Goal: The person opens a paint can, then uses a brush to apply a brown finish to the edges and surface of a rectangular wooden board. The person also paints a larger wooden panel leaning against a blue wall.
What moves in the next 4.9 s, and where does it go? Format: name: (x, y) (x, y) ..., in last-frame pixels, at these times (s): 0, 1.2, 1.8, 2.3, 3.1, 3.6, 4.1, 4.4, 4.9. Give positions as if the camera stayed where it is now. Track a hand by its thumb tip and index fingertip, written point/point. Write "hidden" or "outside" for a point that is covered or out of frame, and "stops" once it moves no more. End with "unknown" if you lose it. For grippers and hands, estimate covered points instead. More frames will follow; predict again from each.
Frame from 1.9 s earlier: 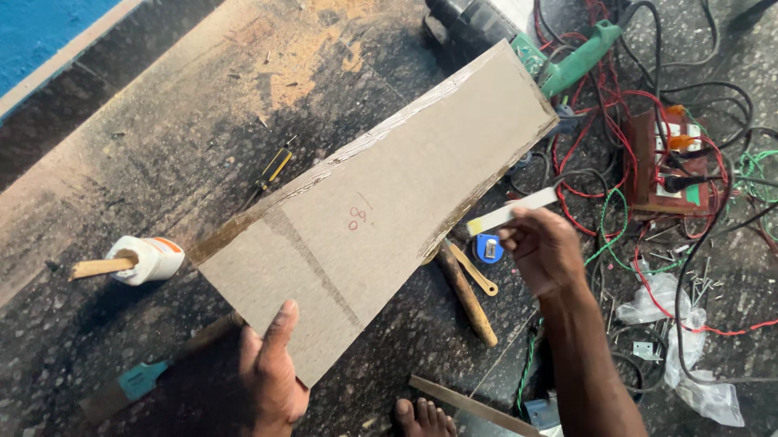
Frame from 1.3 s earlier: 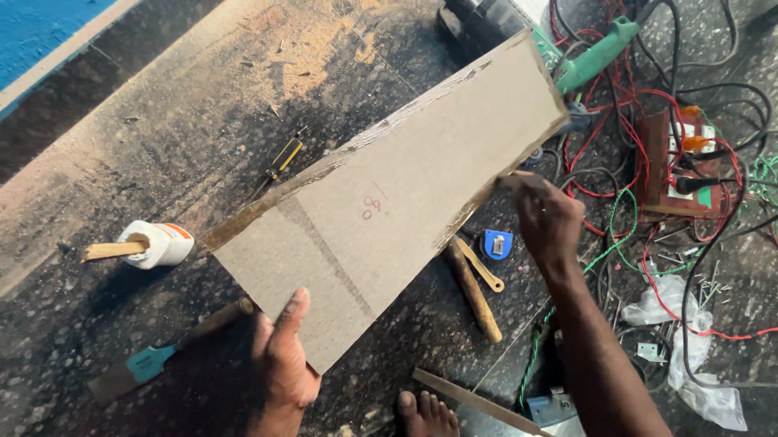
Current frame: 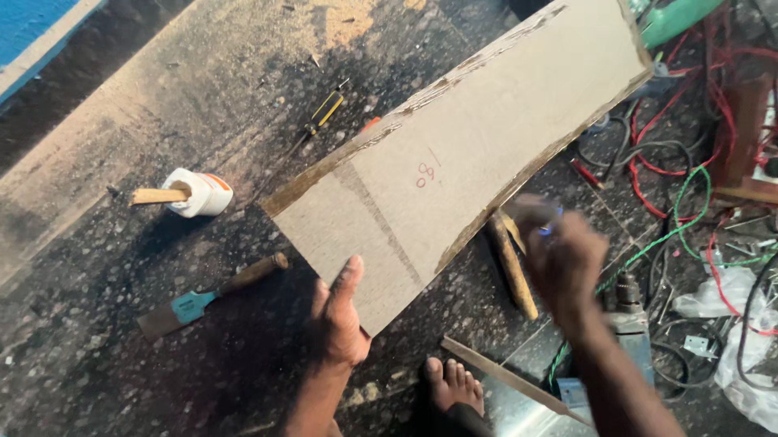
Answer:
beige rectangular laminate board: (458, 155) (480, 69) (478, 87) (486, 92) (488, 96) (488, 96) (489, 95) (482, 88) (484, 72)
thin grey spreader strip: (530, 212) (520, 219) (575, 203) (486, 241) (444, 313) (504, 255) (491, 277) (527, 213) (491, 190)
left hand: (348, 265)/(349, 246) (372, 164)/(373, 151) (356, 192)/(374, 181) (375, 205)/(394, 194) (379, 212)/(399, 194) (382, 215)/(399, 205) (384, 217)/(404, 201) (371, 201)/(386, 194) (367, 185)/(377, 170)
right hand: (525, 219)/(514, 216) (519, 227)/(515, 212) (574, 200)/(570, 201) (494, 235)/(490, 219) (456, 303)/(455, 292) (499, 259)/(495, 243) (466, 300)/(467, 281) (505, 218)/(504, 203) (470, 209)/(462, 197)

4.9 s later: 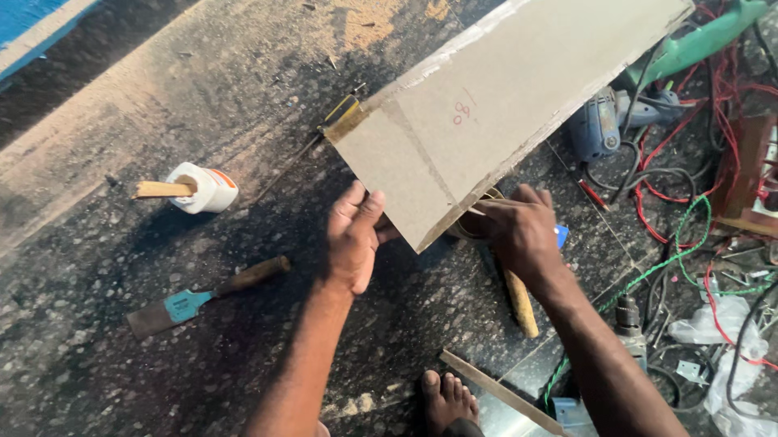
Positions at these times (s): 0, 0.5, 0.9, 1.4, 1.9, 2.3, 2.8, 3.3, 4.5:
beige rectangular laminate board: (504, 90) (508, 104) (514, 103) (514, 108) (521, 96) (521, 90) (519, 91) (506, 90) (521, 86)
thin grey spreader strip: (498, 206) (578, 207) (476, 291) (464, 332) (498, 217) (443, 223) (478, 229) (516, 221) (423, 189)
left hand: (378, 193)/(388, 179) (386, 218)/(391, 197) (395, 226)/(395, 192) (398, 228)/(397, 190) (399, 221)/(394, 180) (414, 227)/(410, 184) (409, 230)/(406, 182) (373, 200)/(380, 160) (319, 184)/(393, 163)
right hand: (477, 223)/(469, 211) (577, 209)/(572, 213) (478, 287)/(473, 285) (469, 314)/(464, 295) (496, 229)/(485, 208) (442, 225)/(405, 215) (479, 227)/(455, 220) (511, 236)/(505, 221) (434, 201)/(419, 187)

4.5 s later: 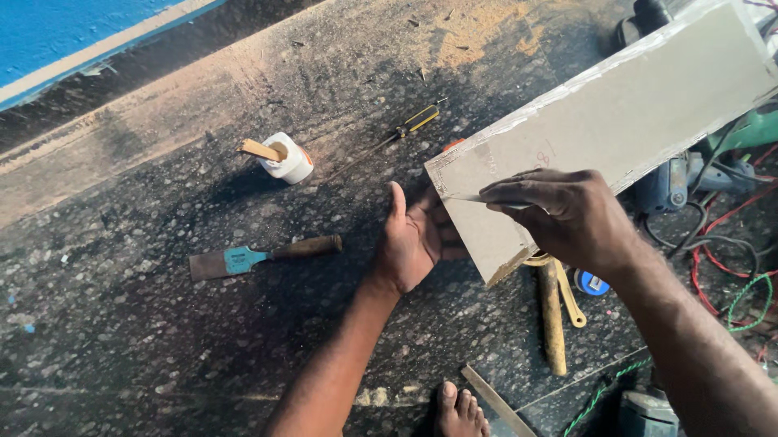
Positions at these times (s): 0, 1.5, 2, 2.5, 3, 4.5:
beige rectangular laminate board: (602, 129) (606, 140) (606, 141) (611, 143) (613, 142) (599, 152)
thin grey spreader strip: (492, 202) (547, 296) (533, 292) (539, 313) (546, 303) (516, 310)
left hand: (389, 182)/(460, 178) (431, 192)/(459, 181) (433, 191)/(453, 185) (441, 188)/(454, 180) (443, 191)/(454, 183) (431, 200)/(442, 193)
right hand: (500, 215)/(489, 199) (573, 288)/(533, 288) (558, 306)/(526, 300) (566, 340)/(544, 323) (570, 310)/(537, 301) (527, 330)/(524, 316)

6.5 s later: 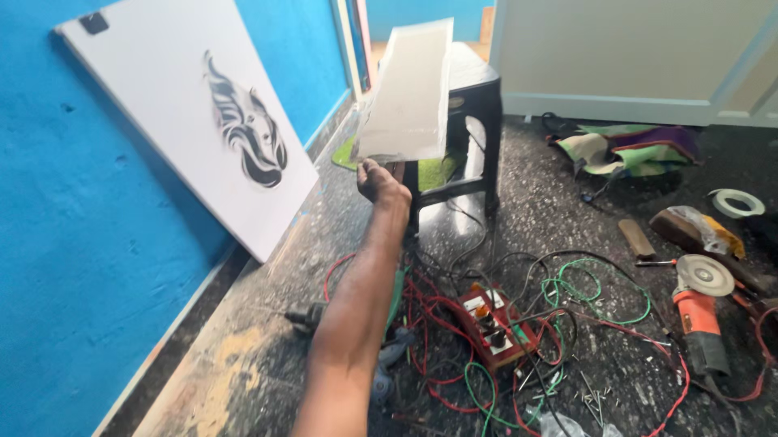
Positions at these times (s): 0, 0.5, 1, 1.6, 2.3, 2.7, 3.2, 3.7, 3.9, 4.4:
beige rectangular laminate board: (410, 87) (443, 88) hidden hidden (298, 69) stops
left hand: (354, 148)/(353, 145) (417, 112)/(410, 112) (343, 234)/(338, 215) outside unknown

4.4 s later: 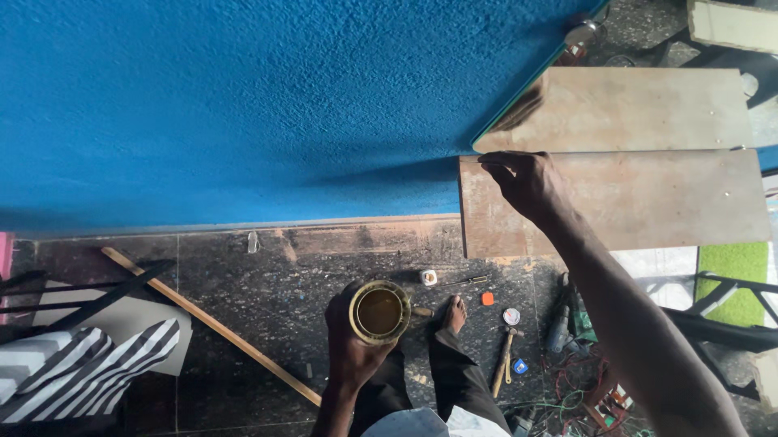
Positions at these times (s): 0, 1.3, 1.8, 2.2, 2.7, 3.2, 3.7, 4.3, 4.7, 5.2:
thin grey spreader strip: (501, 166) hidden (481, 252) (478, 242) (475, 228) (484, 244) (493, 261) (516, 288) (533, 309) (558, 338)
open tin can of brown finish: (379, 312) (379, 309) (379, 309) (383, 309) (383, 305) (385, 311) (385, 313) (376, 317) (381, 316) (430, 300)
left hand: (402, 326)/(373, 288) (401, 329)/(368, 288) (402, 328)/(367, 287) (407, 325)/(382, 288) (407, 323)/(376, 284) (407, 329)/(373, 287) (408, 331)/(370, 286) (399, 333)/(372, 297) (403, 335)/(369, 292) (442, 323)/(423, 272)
right hand: (488, 166)/(485, 160) (494, 239)/(486, 232) (490, 268)/(484, 263) (493, 217)/(484, 212) (492, 240)/(482, 233) (506, 250)/(489, 243) (494, 273)/(484, 265) (487, 204)/(479, 199) (500, 273)/(485, 265) (552, 352)/(547, 335)

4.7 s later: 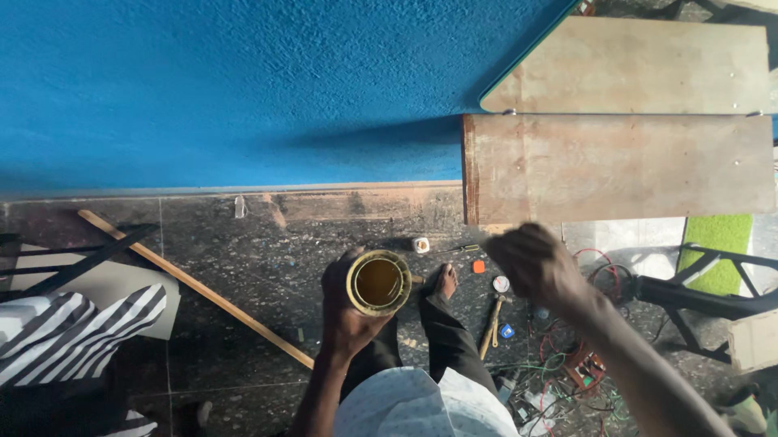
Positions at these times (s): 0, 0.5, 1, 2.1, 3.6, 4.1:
thin grey spreader strip: (535, 277) (559, 307) (634, 291) (753, 159) hidden (746, 253)
open tin can of brown finish: (378, 283) (426, 264) (530, 267) (549, 272) (573, 266) (675, 248)
left hand: (399, 302)/(365, 258) (439, 290)/(422, 239) (516, 290)/(525, 227) (549, 283)/(557, 228) (580, 289)/(592, 234) (654, 275)/(680, 213)
right hand: (500, 241)/(486, 233) (552, 320)/(548, 304) (634, 305)/(626, 296) (759, 171)/(760, 154) (755, 214)/(748, 204) (725, 271)/(725, 247)

